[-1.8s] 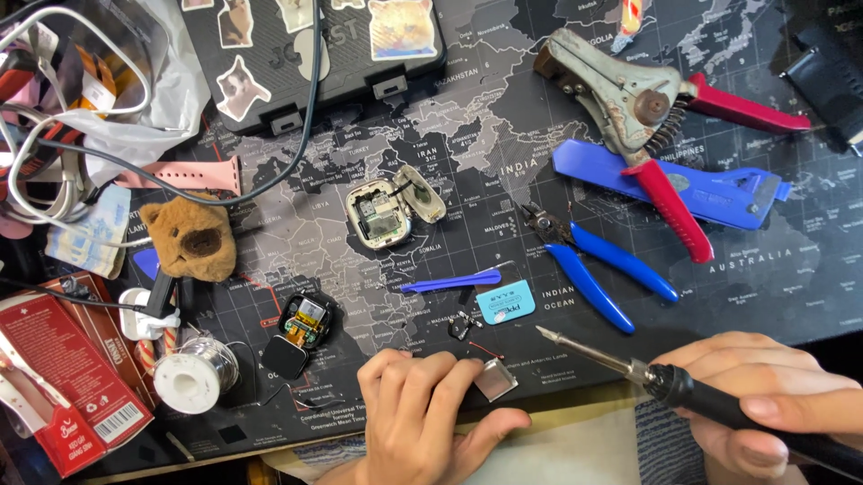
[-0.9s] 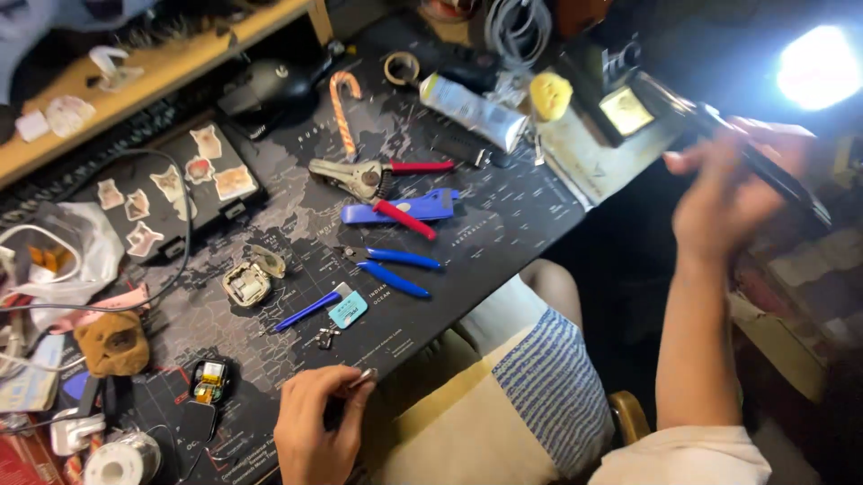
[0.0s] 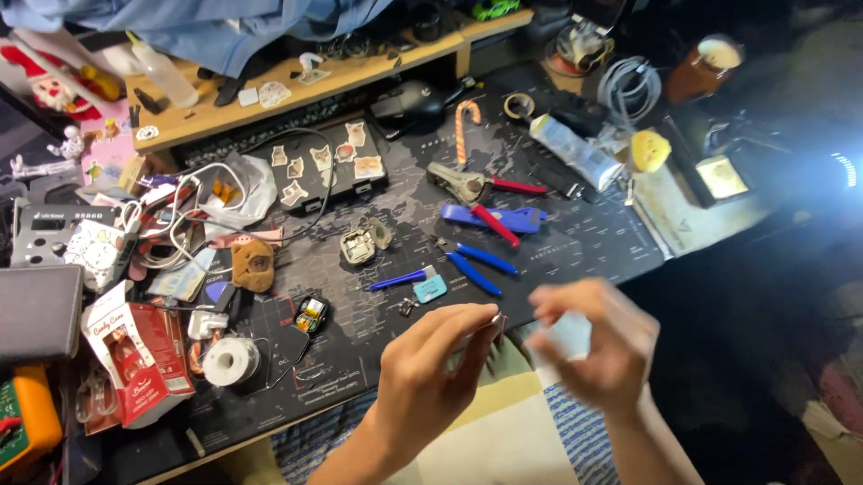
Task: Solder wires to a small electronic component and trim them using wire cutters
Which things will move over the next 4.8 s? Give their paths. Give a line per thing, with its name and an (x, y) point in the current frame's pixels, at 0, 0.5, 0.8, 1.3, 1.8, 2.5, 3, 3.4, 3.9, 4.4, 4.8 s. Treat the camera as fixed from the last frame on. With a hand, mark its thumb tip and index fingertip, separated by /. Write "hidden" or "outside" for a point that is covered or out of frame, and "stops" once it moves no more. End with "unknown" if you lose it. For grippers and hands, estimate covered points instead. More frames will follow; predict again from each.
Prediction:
small silver battery with wires: (496, 323) (467, 315) (457, 324) (455, 327) (458, 332) (443, 335) (438, 342) (455, 321) (456, 308) stops
left hand: (488, 329)/(492, 315) (459, 320)/(462, 307) (457, 325)/(460, 316) (457, 330)/(460, 320) (458, 330)/(468, 335) (449, 320)/(458, 360) (448, 318)/(445, 356) (447, 309)/(453, 335) (458, 307)/(469, 306) (459, 309)/(467, 308) (457, 307)/(464, 313)
right hand: (546, 327)/(549, 300) (485, 318)/(487, 310) (486, 318)/(486, 315) (476, 321)/(480, 318) (477, 325)/(478, 321) (473, 331)/(473, 323) (472, 326)/(477, 316) (478, 308)/(482, 302) (494, 311)/(482, 296) (479, 303)/(480, 304) (478, 306)/(478, 307)

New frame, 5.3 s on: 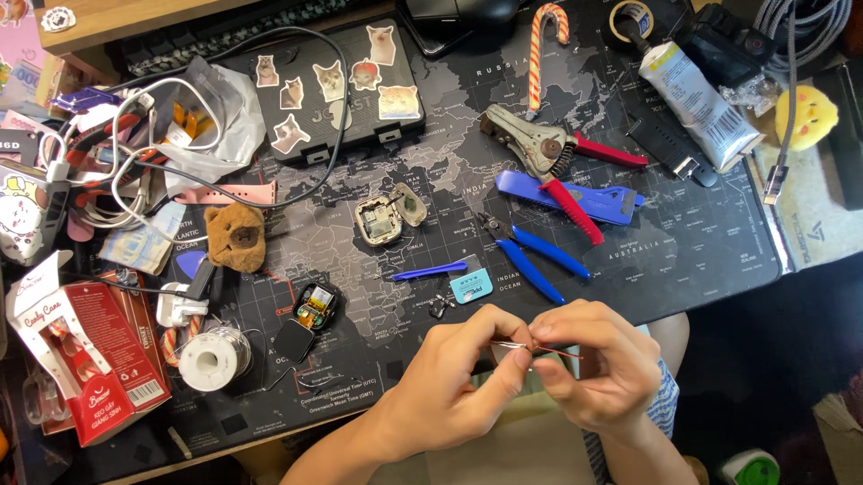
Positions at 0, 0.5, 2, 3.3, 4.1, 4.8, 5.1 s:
small silver battery with wires: (511, 346) (509, 339) (449, 349) (448, 354) stops
blue-handled wire cutters: (531, 256) (531, 256) (548, 345) (535, 350) (526, 351) (530, 358) (536, 355)
left hand: (527, 357)/(526, 354) (515, 345)/(517, 344) (446, 361)/(461, 333) (445, 364)/(457, 336) (446, 365)/(460, 340) stops
right hand: (541, 354)/(544, 334) (544, 336)/(544, 324) (545, 366)/(569, 366) (540, 366)/(547, 346) (536, 372)/(507, 354) (515, 376)/(535, 357) (521, 370)/(536, 367)

